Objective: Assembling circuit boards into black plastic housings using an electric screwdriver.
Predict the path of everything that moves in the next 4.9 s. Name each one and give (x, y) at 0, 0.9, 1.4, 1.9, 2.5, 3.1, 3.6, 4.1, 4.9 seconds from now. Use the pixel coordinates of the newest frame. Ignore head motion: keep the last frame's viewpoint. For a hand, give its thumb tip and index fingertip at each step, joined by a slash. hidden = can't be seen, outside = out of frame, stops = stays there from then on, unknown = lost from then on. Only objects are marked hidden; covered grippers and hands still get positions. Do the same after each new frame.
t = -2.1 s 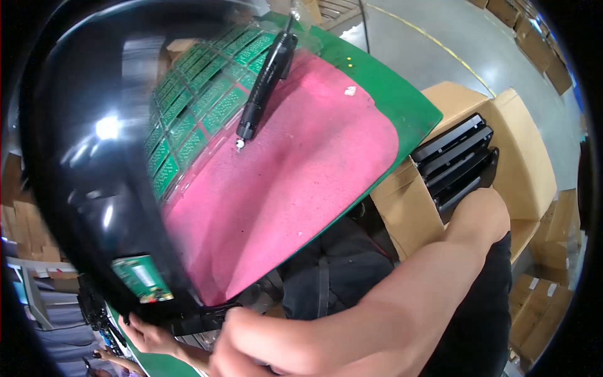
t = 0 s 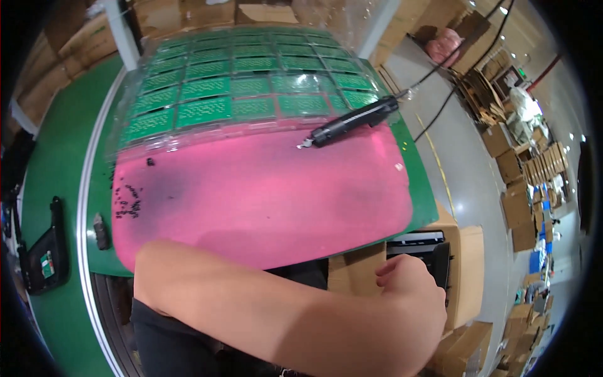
black plastic housing: hidden (303, 212) (275, 208) stops
green circuit board: hidden (339, 92) (340, 94) (290, 98) (269, 223) (264, 209) stops
left hand: (387, 330)/(392, 312) (221, 192)/(232, 174) (189, 184)/(205, 163) (211, 180)/(211, 140) (234, 246)/(248, 192) (232, 240)/(236, 192) (236, 238)/(237, 190) (236, 238)/(237, 190) (135, 172)/(127, 163)
right hand: (417, 248)/(412, 237) (342, 86)/(344, 84) (349, 84)/(344, 78) (320, 94)/(310, 83) (308, 208)/(304, 191) (309, 230)/(304, 186) (310, 221)/(300, 183) (311, 220)/(299, 183) (383, 121)/(396, 97)

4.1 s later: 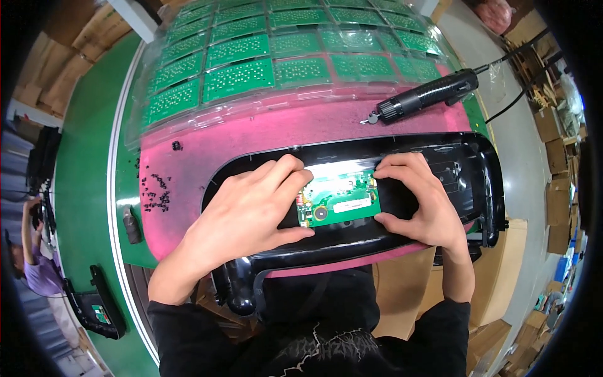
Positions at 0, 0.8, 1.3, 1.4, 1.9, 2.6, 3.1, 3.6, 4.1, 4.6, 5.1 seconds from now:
black electric screwdriver: (426, 97) (426, 97) (426, 78) (414, 65) (420, 185) (445, 266) (471, 207) (463, 167) (456, 155) (455, 212) (444, 229)
left hand: (301, 228)/(308, 176) (180, 149)/(171, 138) (172, 175)/(169, 168) (170, 174)/(169, 169) (277, 195)/(278, 179) (300, 214)/(308, 204) (298, 191)/(299, 182) (308, 216)/(308, 203) (305, 213)/(300, 203) (317, 215)/(310, 202) (317, 223)/(312, 202)
right hand: (385, 216)/(381, 174) (477, 113)/(491, 87) (445, 33)/(452, 25) (424, 31)/(413, 21) (552, 182)/(496, 127) outside/(513, 315) (538, 279)/(488, 190) (508, 191)/(443, 146) (472, 184)/(416, 140) (555, 254)/(500, 186) (554, 295)/(511, 224)

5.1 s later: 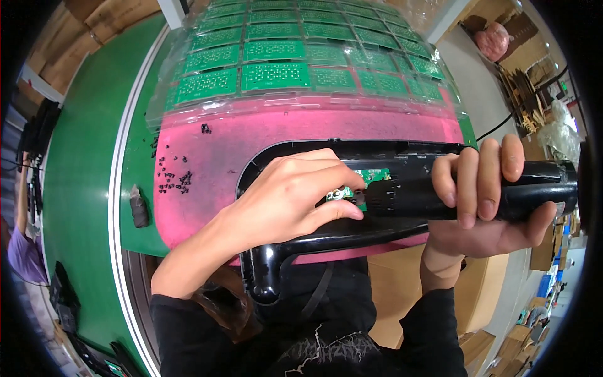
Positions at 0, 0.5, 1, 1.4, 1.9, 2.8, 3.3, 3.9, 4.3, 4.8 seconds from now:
black electric screwdriver: (466, 192) (437, 157) (406, 146) (404, 133) (416, 137) (433, 192) (390, 210) (468, 221) (487, 201) (473, 177)
left hand: (349, 209)/(347, 188) (317, 149)/(316, 145) (323, 168)/(311, 166) (319, 179)/(316, 172) (324, 185)/(318, 176) (329, 181)/(329, 171) (333, 183)/(323, 174) (340, 210)/(338, 196) (326, 222)/(346, 175) (321, 220)/(339, 179)
right hand: (554, 211)/(513, 172) (502, 163)/(427, 135) (439, 149)/(386, 124) (387, 164)/(361, 124) (435, 152)/(378, 124) (485, 217)/(420, 169) (423, 270)/(378, 193) (537, 278)/(502, 198) (513, 230)/(471, 174) (510, 199)/(465, 166)

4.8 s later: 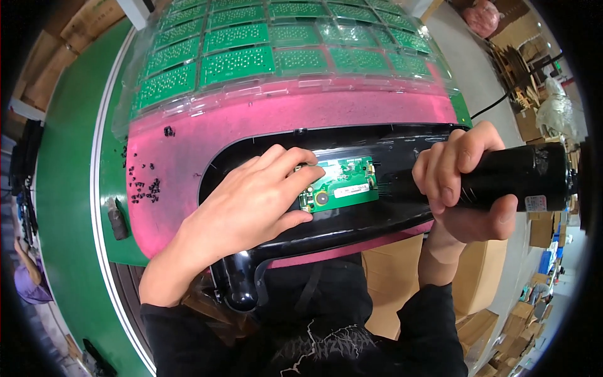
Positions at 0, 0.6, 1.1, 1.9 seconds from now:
green circuit board: (341, 184) (341, 184) (341, 184) (315, 190)
black electric screwdriver: (476, 178) (470, 178) (481, 180) (470, 107)
left hand: (301, 219)/(317, 173) (301, 219)/(318, 177) (304, 207)/(315, 172) (250, 160)/(245, 147)
right hand: (522, 207)/(465, 157) (518, 206)/(466, 156) (517, 210)/(451, 159) (413, 372)/(440, 369)

